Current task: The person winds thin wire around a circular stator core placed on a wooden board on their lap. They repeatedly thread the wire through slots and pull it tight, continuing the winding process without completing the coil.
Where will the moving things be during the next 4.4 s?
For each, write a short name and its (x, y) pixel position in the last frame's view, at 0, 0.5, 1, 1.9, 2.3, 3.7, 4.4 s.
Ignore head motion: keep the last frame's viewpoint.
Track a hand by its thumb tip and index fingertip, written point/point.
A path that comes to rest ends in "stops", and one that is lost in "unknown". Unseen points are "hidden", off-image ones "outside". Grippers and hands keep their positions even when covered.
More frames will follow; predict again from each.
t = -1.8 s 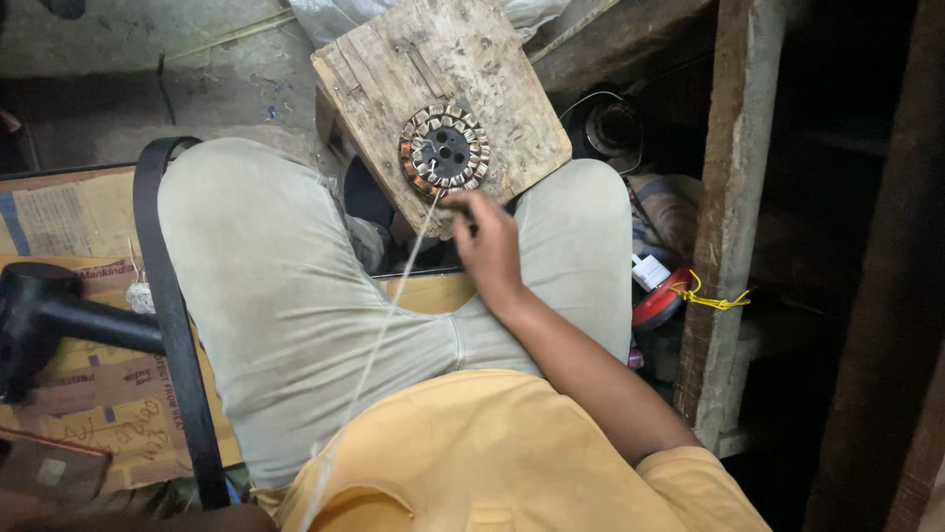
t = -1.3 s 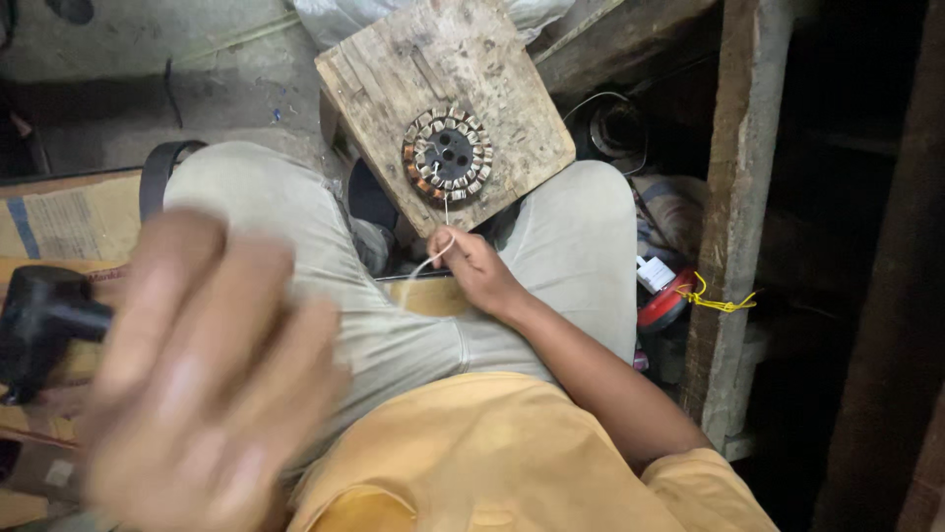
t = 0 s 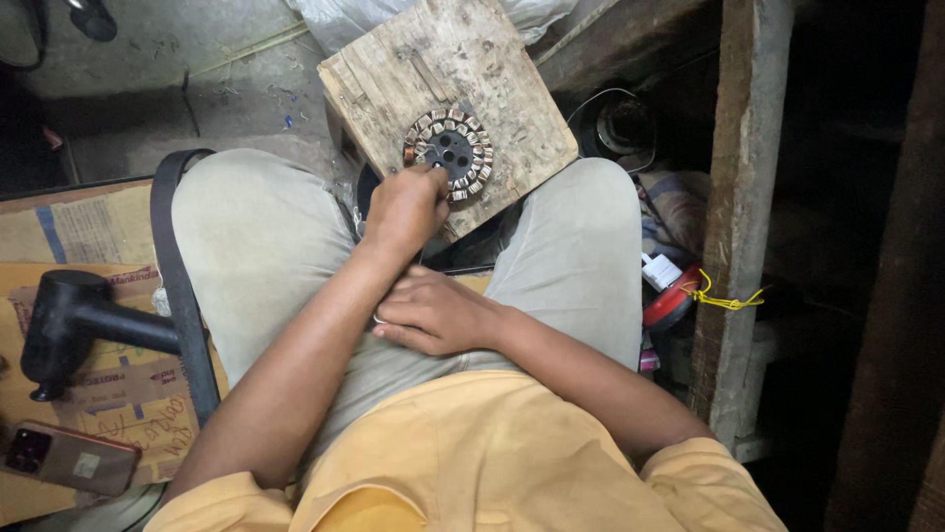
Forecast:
thin white winding thread: (415, 266) (420, 258) (424, 256) (438, 215) (447, 213) (438, 219) (437, 217)
left hand: (440, 201)/(439, 191) (440, 203)/(440, 192) (443, 201)/(441, 191) (427, 225)/(432, 224) (451, 216)/(452, 212) (401, 183)/(413, 170) (416, 197)/(432, 180)
right hand: (379, 337)/(396, 326) (383, 334)/(404, 324) (384, 331)/(396, 322) (510, 285)/(489, 249) (461, 207)/(456, 201) (446, 237)/(453, 236) (442, 224)/(453, 230)

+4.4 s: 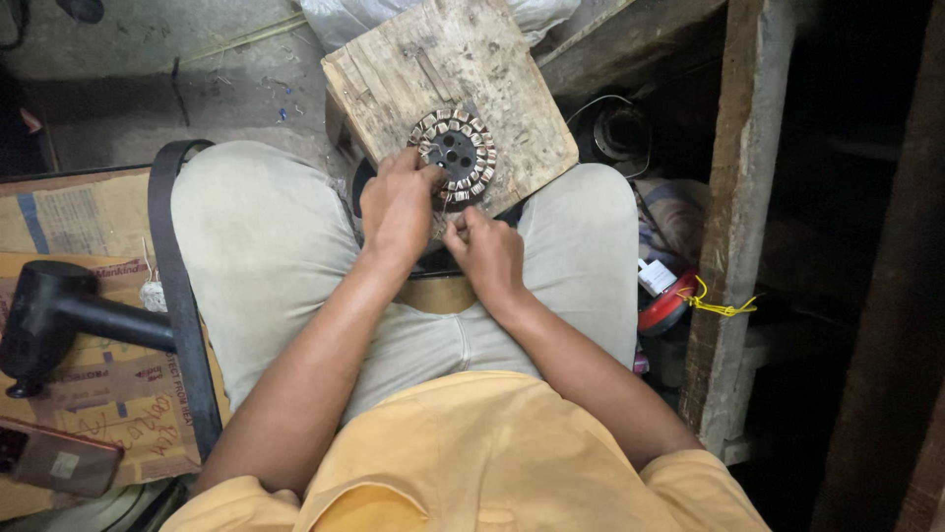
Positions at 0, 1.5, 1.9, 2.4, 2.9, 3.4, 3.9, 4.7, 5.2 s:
thin white winding thread: (444, 216) (437, 214) (424, 262) (397, 317) (393, 259) (430, 245) (440, 221) (451, 213) (449, 233)
left hand: (425, 196)/(441, 179) (347, 182)/(354, 180) (265, 380)/(257, 391) (225, 335)/(222, 329) (326, 135)/(321, 122) (440, 167)/(435, 156) (421, 183)/(419, 166) (425, 205)/(419, 197) (444, 197)/(437, 191)
right hand: (448, 223)/(459, 230) (419, 268)/(430, 217) (434, 260)/(422, 234) (441, 216)/(436, 194) (433, 252)/(421, 236) (436, 312)/(398, 299) (492, 174)/(499, 145) (464, 208)/(467, 213) (455, 229)/(463, 227)

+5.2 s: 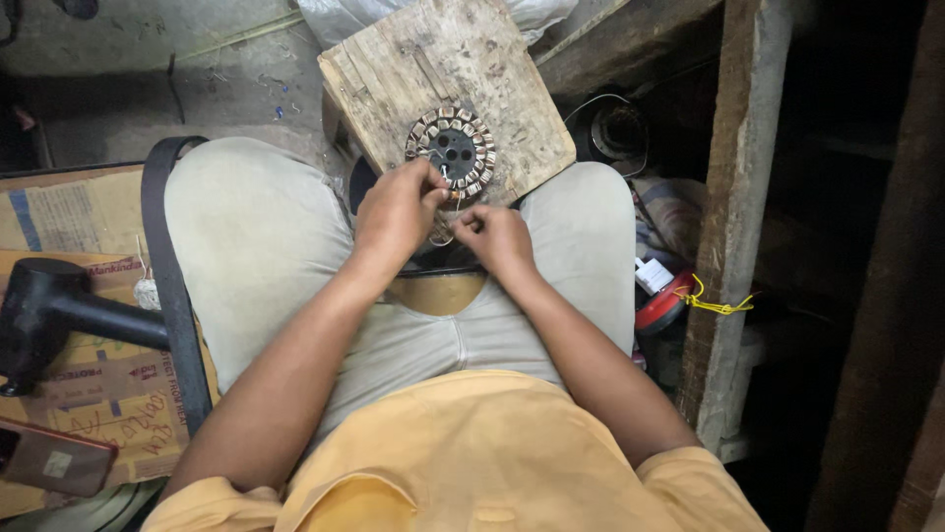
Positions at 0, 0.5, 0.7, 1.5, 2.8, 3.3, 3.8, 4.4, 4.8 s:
thin white winding thread: (447, 229) (462, 223) (454, 223) (461, 248) (461, 256) (452, 252) stops
left hand: (443, 192)/(435, 186) (461, 201)/(456, 192) (461, 197)/(456, 188) (450, 200)/(452, 191) (436, 179)/(437, 167) (432, 192)/(451, 184) stops
right hand: (454, 225)/(462, 223) (477, 224)/(484, 213) (475, 203)/(468, 191) (469, 233)/(477, 242) (474, 221)/(474, 236) (474, 220)/(478, 232) (473, 214)/(473, 227) (460, 225)/(455, 233) (458, 219)/(453, 227)

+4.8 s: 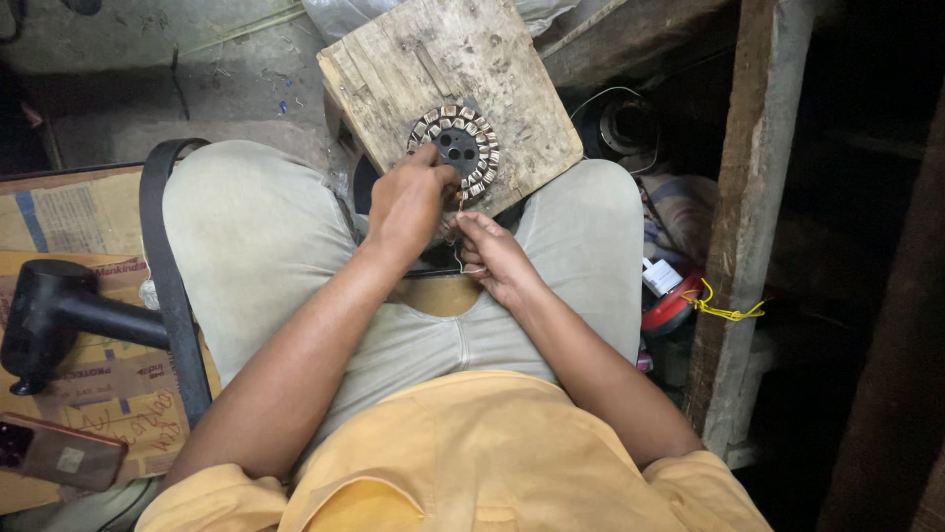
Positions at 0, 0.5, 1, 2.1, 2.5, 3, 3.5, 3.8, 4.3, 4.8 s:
thin white winding thread: (458, 248) (465, 228) (477, 257) (458, 246) (448, 248) (445, 254) (472, 265) (475, 244) (466, 233) (461, 212)
left hand: (441, 194)/(454, 184) (459, 139)/(456, 133) (471, 345)/(485, 326) (427, 64)/(421, 66) (459, 175)/(455, 164) (463, 164)/(454, 156) (464, 205)/(459, 209) (464, 205)/(461, 213) (458, 218)/(467, 237) (458, 212)/(457, 235)
right hand: (462, 217)/(457, 224) (448, 241)/(449, 240) (474, 224)/(464, 211) (445, 303)/(444, 317) (465, 354)/(472, 325) (485, 197)/(478, 200) (511, 198)/(505, 204) (508, 200)/(508, 207) (483, 207)/(478, 222) (471, 210)/(470, 222)

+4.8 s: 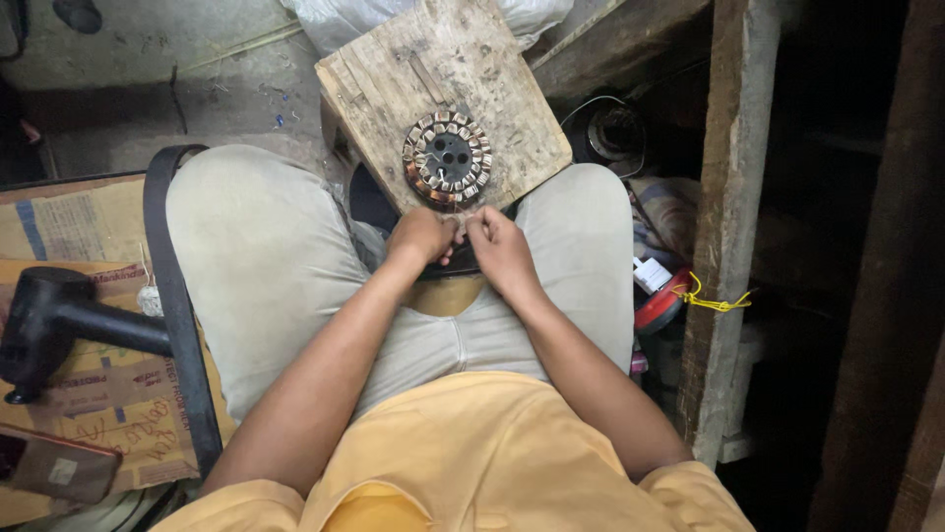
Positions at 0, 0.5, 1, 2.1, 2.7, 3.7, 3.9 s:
left hand: (455, 221)/(454, 244) (458, 224)/(456, 247) (458, 219)/(449, 248) (439, 227)/(425, 233) (442, 260)/(412, 250) (426, 141)/(432, 133) (374, 139)/(382, 136)
right hand: (468, 220)/(467, 231) (478, 217)/(473, 236) (463, 218)/(457, 233) (452, 228)/(450, 225) (450, 226)/(452, 223) (438, 250)/(437, 255) (444, 263)/(449, 255)

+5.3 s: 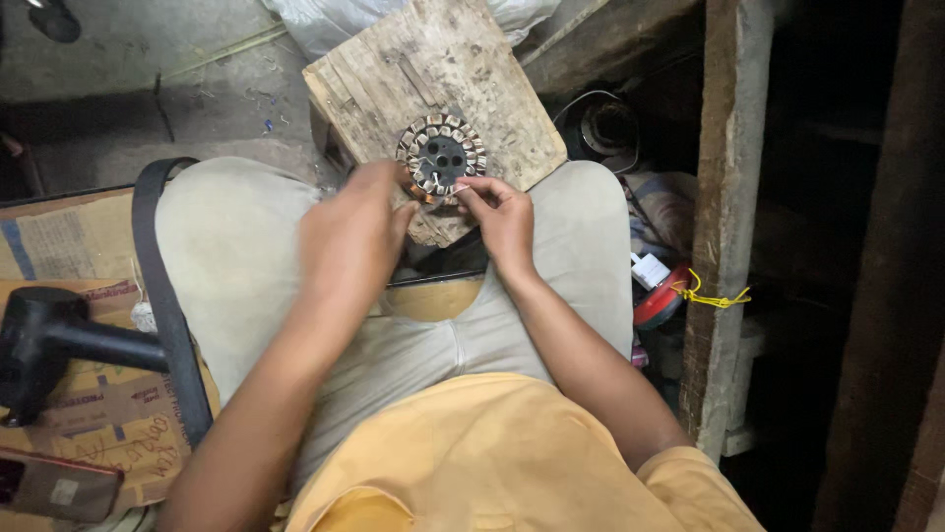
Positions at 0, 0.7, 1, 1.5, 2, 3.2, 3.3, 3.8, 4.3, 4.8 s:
thin white winding thread: (447, 197) (449, 191) (447, 203) (422, 230) (411, 263) (453, 260) (451, 262) (444, 230) (448, 226) (450, 247)
left hand: (414, 209)/(398, 182) (448, 208)/(441, 191) (445, 214)/(439, 193) (419, 235)/(408, 228) (277, 143)/(323, 109) (454, 155)/(460, 142) (449, 161)/(452, 149) (468, 199)/(468, 187) (464, 195)/(463, 183) (440, 219)/(429, 215)
right hand: (459, 188)/(457, 180) (453, 193)/(452, 187) (448, 217)/(448, 214) (449, 243)/(438, 232) (432, 278)/(418, 265) (477, 352)/(425, 324) (468, 347)/(430, 318) (490, 237)/(488, 224) (464, 223)/(454, 224) (476, 266)/(468, 263)

